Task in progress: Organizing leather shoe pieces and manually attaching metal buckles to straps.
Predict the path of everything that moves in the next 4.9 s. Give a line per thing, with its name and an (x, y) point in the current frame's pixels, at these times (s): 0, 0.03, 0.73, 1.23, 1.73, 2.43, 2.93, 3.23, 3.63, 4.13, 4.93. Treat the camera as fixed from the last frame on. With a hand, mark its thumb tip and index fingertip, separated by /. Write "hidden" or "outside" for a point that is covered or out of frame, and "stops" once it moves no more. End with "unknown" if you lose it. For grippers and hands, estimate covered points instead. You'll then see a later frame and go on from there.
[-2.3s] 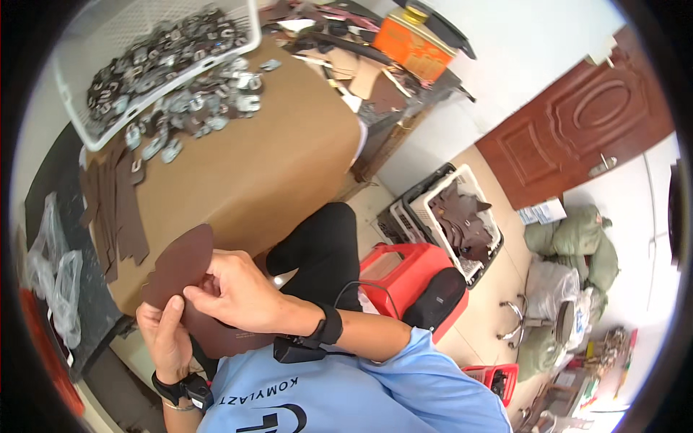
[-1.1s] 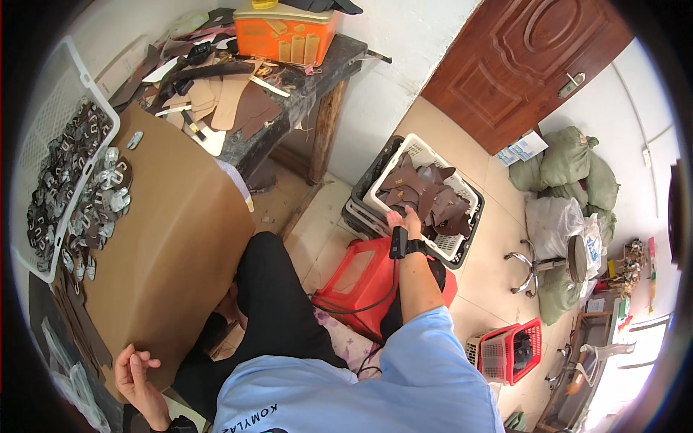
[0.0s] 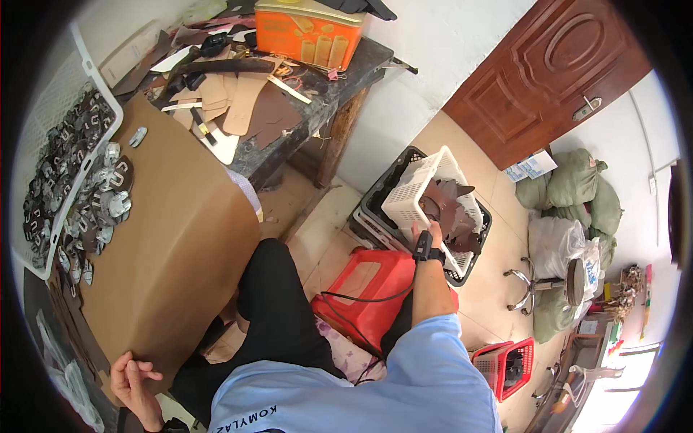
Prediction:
white plastic basket of leather pieces: (433, 211) (433, 211) (415, 186) (451, 212) (335, 290) outside outside outside outside hidden hidden
left hand: (129, 362)/(129, 351) (128, 363)/(129, 352) (136, 359)/(138, 351) (150, 370)/(149, 359) (108, 395)/(114, 346) outside outside unknown
right hand: (435, 219)/(428, 221) (434, 219)/(429, 221) (431, 235)/(437, 224) (495, 291)/(494, 257) (486, 407)/(475, 347) unknown

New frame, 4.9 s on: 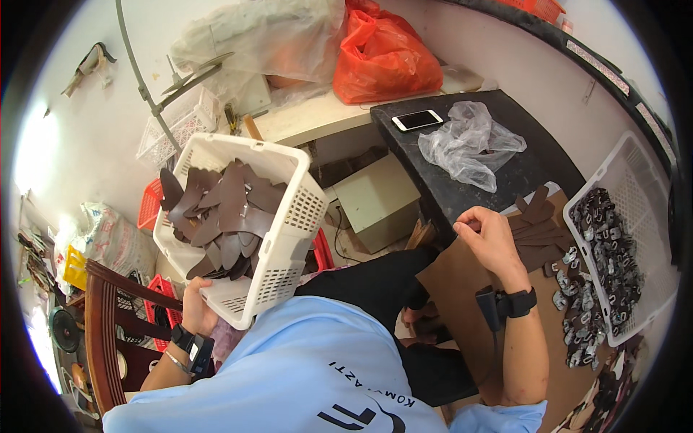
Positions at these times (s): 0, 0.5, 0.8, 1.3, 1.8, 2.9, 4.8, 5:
white plastic basket of leather pieces: (240, 225) (244, 230) (250, 230) (263, 222) stops
left hand: (206, 280)/(224, 276) (221, 272)/(237, 273) (230, 262)/(246, 268) (326, 260)/(335, 262) (372, 311)/(378, 314) (400, 250)/(413, 247) unknown
right hand: (460, 226)/(464, 226) (460, 230)/(462, 230) (460, 231)/(463, 230) (454, 270)/(456, 264) (443, 371)/(445, 367) outside outside outside

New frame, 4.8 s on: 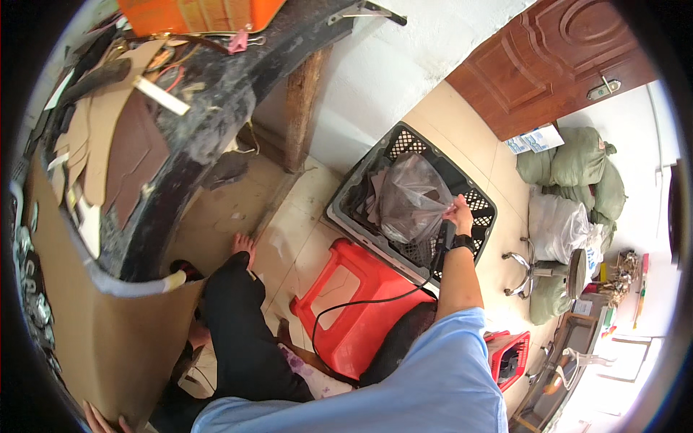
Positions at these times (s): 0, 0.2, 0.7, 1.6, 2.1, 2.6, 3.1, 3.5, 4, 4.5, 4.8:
large clear plastic bag of leather straps: (412, 200) (422, 195) (454, 182) hidden hidden hidden hidden hidden hidden hidden hidden
right hand: (456, 197)/(456, 191) (467, 180)/(471, 172) (551, 159)/(548, 131) unknown

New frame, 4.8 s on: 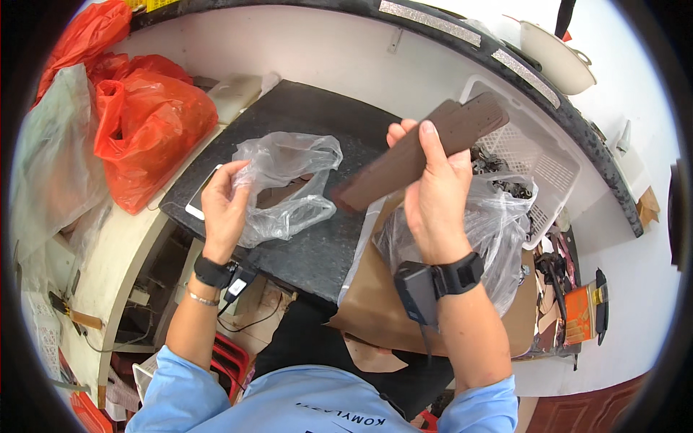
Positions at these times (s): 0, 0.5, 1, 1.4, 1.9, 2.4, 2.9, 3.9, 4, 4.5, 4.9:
large clear plastic bag of leather straps: (476, 238) (476, 238) (476, 238) (476, 238) (476, 238) (476, 238) (476, 238) (476, 238) (476, 238) (464, 264) (469, 267)
small bunch of brown leather straps: (420, 152) (270, 190) (273, 164) (274, 178) hidden hidden hidden hidden hidden hidden hidden
small clear plastic bag: (284, 186) (271, 191) (276, 184) (281, 198) (281, 180) (346, 119) (394, 135) (406, 127) stops
white smartphone: (202, 195) (202, 195) (202, 195) (202, 195) (202, 195) (202, 195) (216, 190) (203, 190) stops
left hand: (249, 181)/(248, 163) (220, 160)/(238, 154) (235, 193)/(264, 187) (288, 287)/(288, 231) (262, 235)/(268, 216) (222, 224)/(205, 192) (221, 209)/(202, 177) (213, 202)/(202, 170) (219, 203)/(209, 171) (445, 307)/(488, 270) (444, 297)/(458, 288)
right hand: (427, 123)/(428, 122) (277, 207)/(278, 192) (286, 140)/(284, 139) (327, 170)/(334, 171) (280, 254)/(279, 218) (410, 86)/(402, 81) (388, 126)/(388, 105) (534, 254)/(538, 236) (535, 259)/(538, 245) (512, 291)/(514, 286) (507, 328)/(510, 323)

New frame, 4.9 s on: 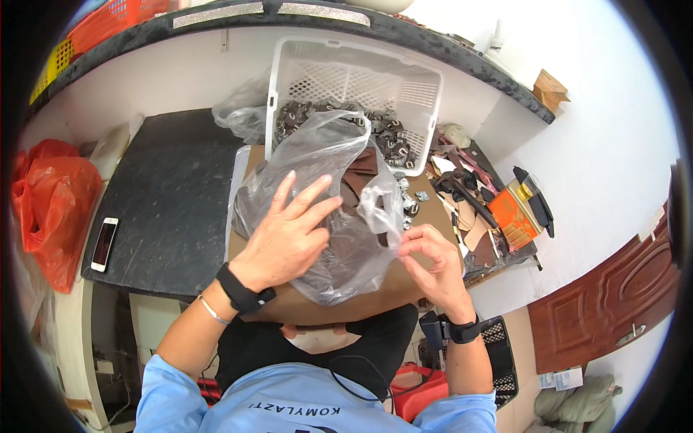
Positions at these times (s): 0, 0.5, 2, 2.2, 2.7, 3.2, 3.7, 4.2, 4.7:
large clear plastic bag of leather straps: (323, 214) (321, 215) (314, 232) (313, 229) (299, 230) (290, 217) (289, 215) (212, 192) (166, 185)
thick bunch of brown leather straps: hidden hidden hidden hidden (306, 203) (304, 184) (330, 177) (250, 155) (171, 101)
left hand: (318, 253)/(324, 239) (314, 250)/(320, 243) (258, 219)/(244, 183) (253, 216)/(241, 190) (191, 179)/(210, 177) (164, 167)/(188, 158) (154, 175)/(182, 156) (81, 177)/(88, 145) (86, 203)/(94, 179)
right hand: (405, 259)/(403, 253) (409, 274)/(406, 266) (310, 233)/(301, 164) (313, 240)/(302, 173) (319, 221)/(308, 187) (330, 198)/(326, 162) (349, 196)/(358, 149) (279, 173)/(280, 109) (189, 109)/(185, 62)

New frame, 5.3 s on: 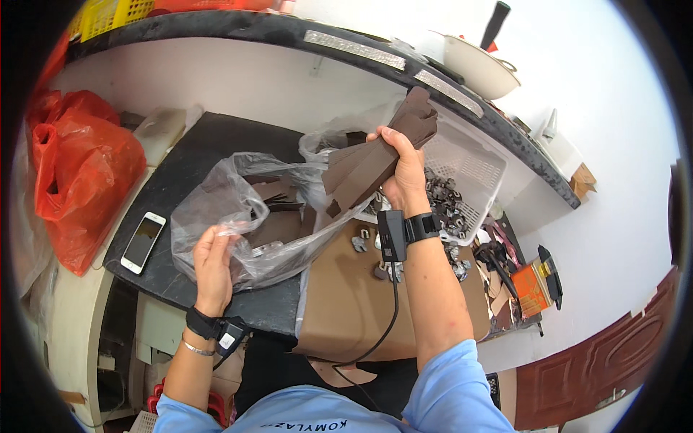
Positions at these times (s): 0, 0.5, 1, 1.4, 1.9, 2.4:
large clear plastic bag of leather straps: (251, 222) (280, 232) (261, 229) stops
thick bunch of brown leather straps: (379, 152) (456, 244) (348, 279) (364, 282) (377, 278) (394, 274)
left hand: (224, 229)/(236, 227) (225, 248)/(216, 229) (286, 271)/(292, 264) (337, 296)/(343, 285) (363, 297)/(368, 273) (382, 292)/(389, 272)
right hand: (387, 131)/(387, 128) (466, 225)/(456, 215) (349, 261)/(377, 234) (360, 263)/(376, 236) (375, 261)/(391, 235) (403, 245)/(438, 223)

